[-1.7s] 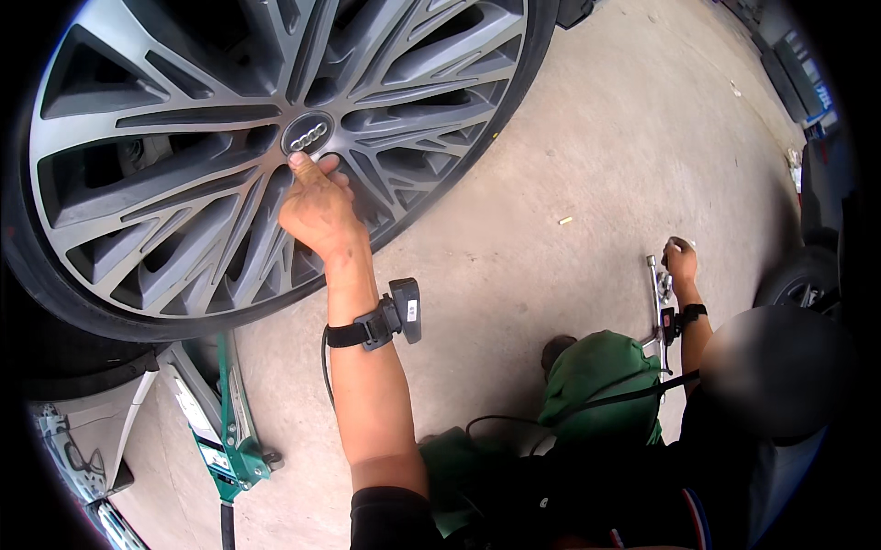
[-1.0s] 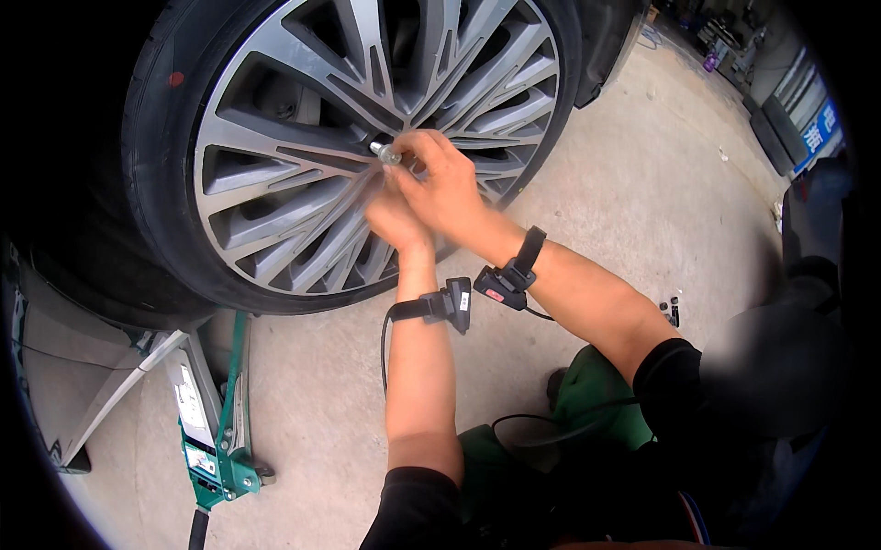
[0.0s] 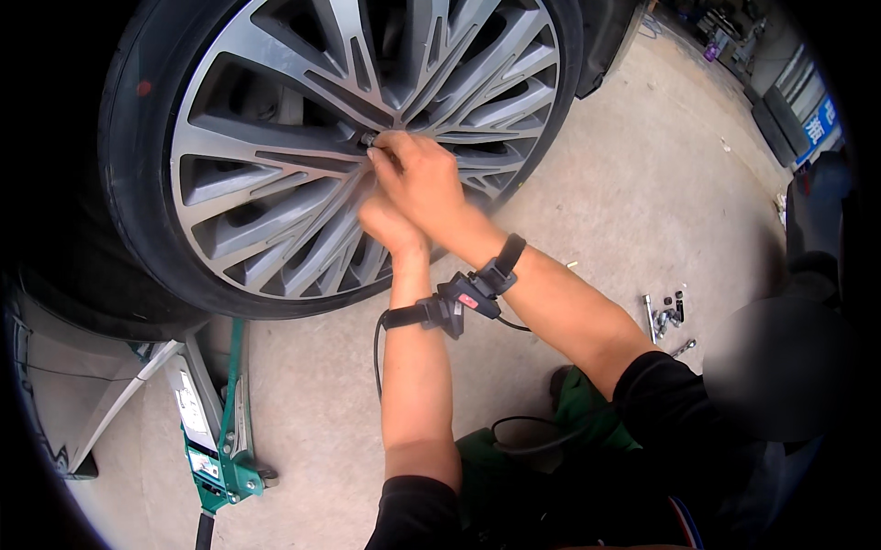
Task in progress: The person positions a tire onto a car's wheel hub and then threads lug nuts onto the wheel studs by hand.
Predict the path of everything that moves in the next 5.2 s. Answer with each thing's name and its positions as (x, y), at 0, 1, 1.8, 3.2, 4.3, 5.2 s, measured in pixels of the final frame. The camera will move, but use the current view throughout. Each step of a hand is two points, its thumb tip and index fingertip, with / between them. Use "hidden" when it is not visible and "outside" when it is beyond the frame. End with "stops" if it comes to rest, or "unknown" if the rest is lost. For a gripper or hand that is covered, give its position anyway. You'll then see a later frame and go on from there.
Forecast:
right hand: (378, 152)/(383, 141) (396, 182)/(384, 139) (383, 173)/(366, 134) (393, 172)/(386, 143) (399, 181)/(382, 141) (386, 163)/(371, 145)

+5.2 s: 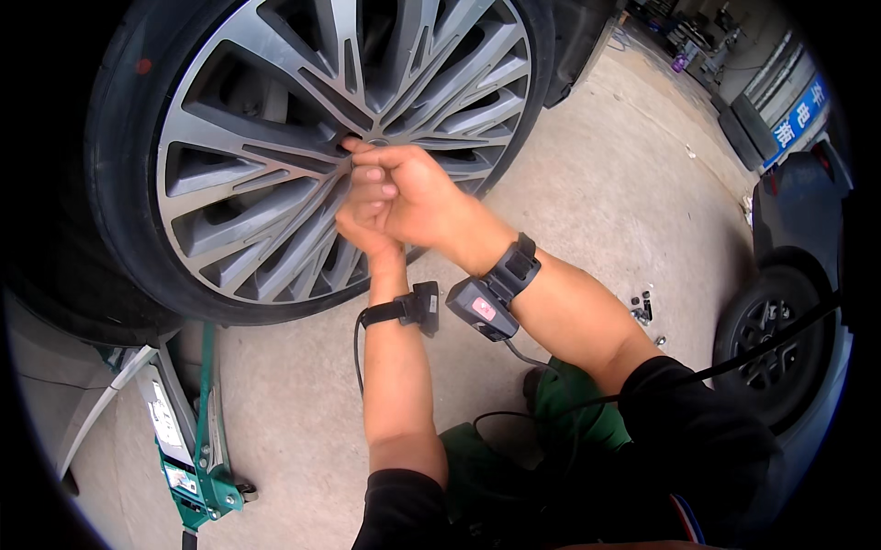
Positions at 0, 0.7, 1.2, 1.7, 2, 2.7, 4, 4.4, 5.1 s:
right hand: (362, 165)/(346, 148) (380, 180)/(357, 134) (373, 184)/(356, 136) (365, 176)/(353, 135) (360, 185)/(347, 138) (357, 179)/(348, 141) (377, 192)/(359, 145) (350, 171)/(338, 145) (379, 189)/(362, 143)

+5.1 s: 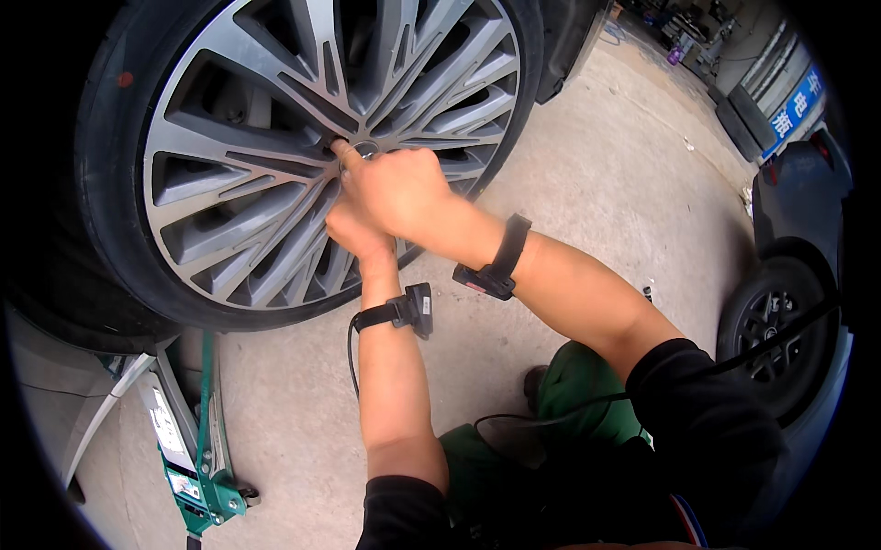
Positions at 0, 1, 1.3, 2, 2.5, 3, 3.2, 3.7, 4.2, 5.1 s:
left hand: (376, 182)/(367, 190) (355, 181)/(367, 193) (365, 189)/(371, 201) (366, 191)/(364, 195) (345, 179)/(364, 194) (343, 175)/(367, 196) (343, 176)/(368, 196) (373, 186)/(369, 192) (356, 175)/(370, 190) (367, 181)/(361, 188)
right hand: (369, 190)/(351, 145) (347, 187)/(337, 144) (358, 192)/(339, 144) (355, 198)/(336, 149) (338, 96)/(362, 111) outside/(430, 1) outside/(421, 31) (362, 196)/(346, 157) (359, 190)/(340, 145) (338, 187)/(330, 154)

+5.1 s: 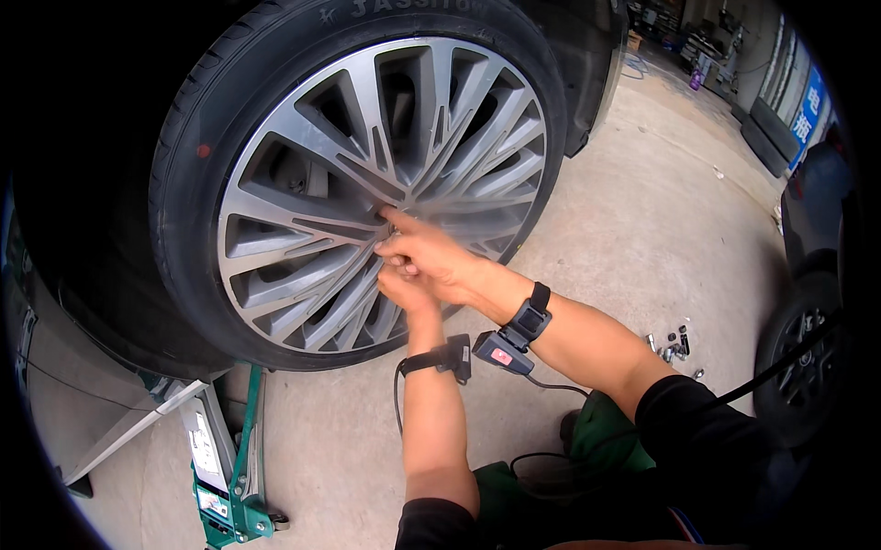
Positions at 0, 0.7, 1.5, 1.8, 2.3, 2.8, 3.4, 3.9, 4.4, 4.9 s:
right hand: (388, 246)/(379, 215) (388, 243)/(379, 217) (400, 252)/(383, 205) (395, 248)/(382, 203) (401, 249)/(386, 204) (406, 261)/(391, 214) (383, 245)/(377, 209) (403, 255)/(387, 208) (390, 245)/(378, 211) (391, 227)/(378, 211)

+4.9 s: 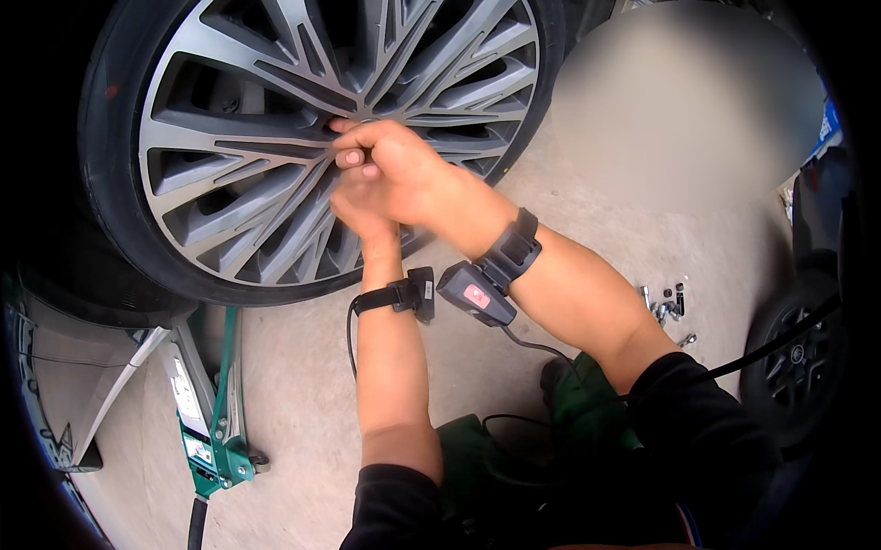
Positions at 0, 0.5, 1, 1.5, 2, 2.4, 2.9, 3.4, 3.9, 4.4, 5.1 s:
silver lug bolt: hidden hidden (653, 331) (651, 274) (400, 132) (399, 135) (394, 130) (390, 130) (394, 138) (414, 142) (445, 149)
left hand: (380, 153)/(377, 165) (334, 150)/(354, 165) (325, 154)/(340, 168) (343, 150)/(370, 171) (346, 147)/(373, 167) (349, 146)/(375, 165) (343, 147)/(369, 166) (344, 148)/(372, 168) (346, 148)/(375, 167) (348, 148)/(379, 167) (342, 148)/(368, 167)
right hand: (341, 143)/(332, 125) (688, 193)/(683, 193) (655, 340)/(657, 329) (648, 276)/(650, 279) (403, 139)/(415, 127) (405, 137)/(422, 125) (398, 144)/(405, 136) (397, 144)/(398, 136) (394, 140)/(393, 125) (397, 124)/(399, 132) (457, 152)/(458, 150)

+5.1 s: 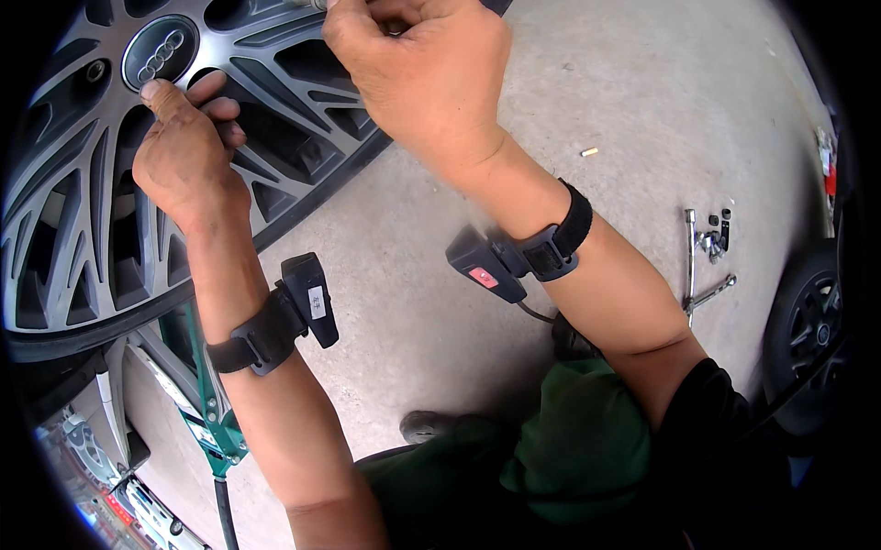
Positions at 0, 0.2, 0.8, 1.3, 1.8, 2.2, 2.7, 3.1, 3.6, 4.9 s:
silver lug bolt: (317, 4) (269, 16) (233, 10) (235, 12) (248, 14) (259, 7) (258, 10) (251, 8) hidden hidden
left hand: (156, 84)/(222, 84) (154, 86)/(221, 87) (166, 78)/(236, 76) (179, 73)/(249, 76) (186, 73)/(255, 76) (198, 70)/(264, 76) (194, 67)/(261, 76) (199, 65)/(264, 73) (211, 46)/(264, 61) (219, 46)/(267, 62)
right hand: (342, 1)/outside (299, 25)/(309, 19) (259, 53)/(256, 13) (252, 47)/(244, 21) (252, 62)/(260, 17) (288, 78)/(270, 9) (305, 64)/(274, 5) (267, 36)/(263, 7) (322, 9)/outside (342, 7)/outside

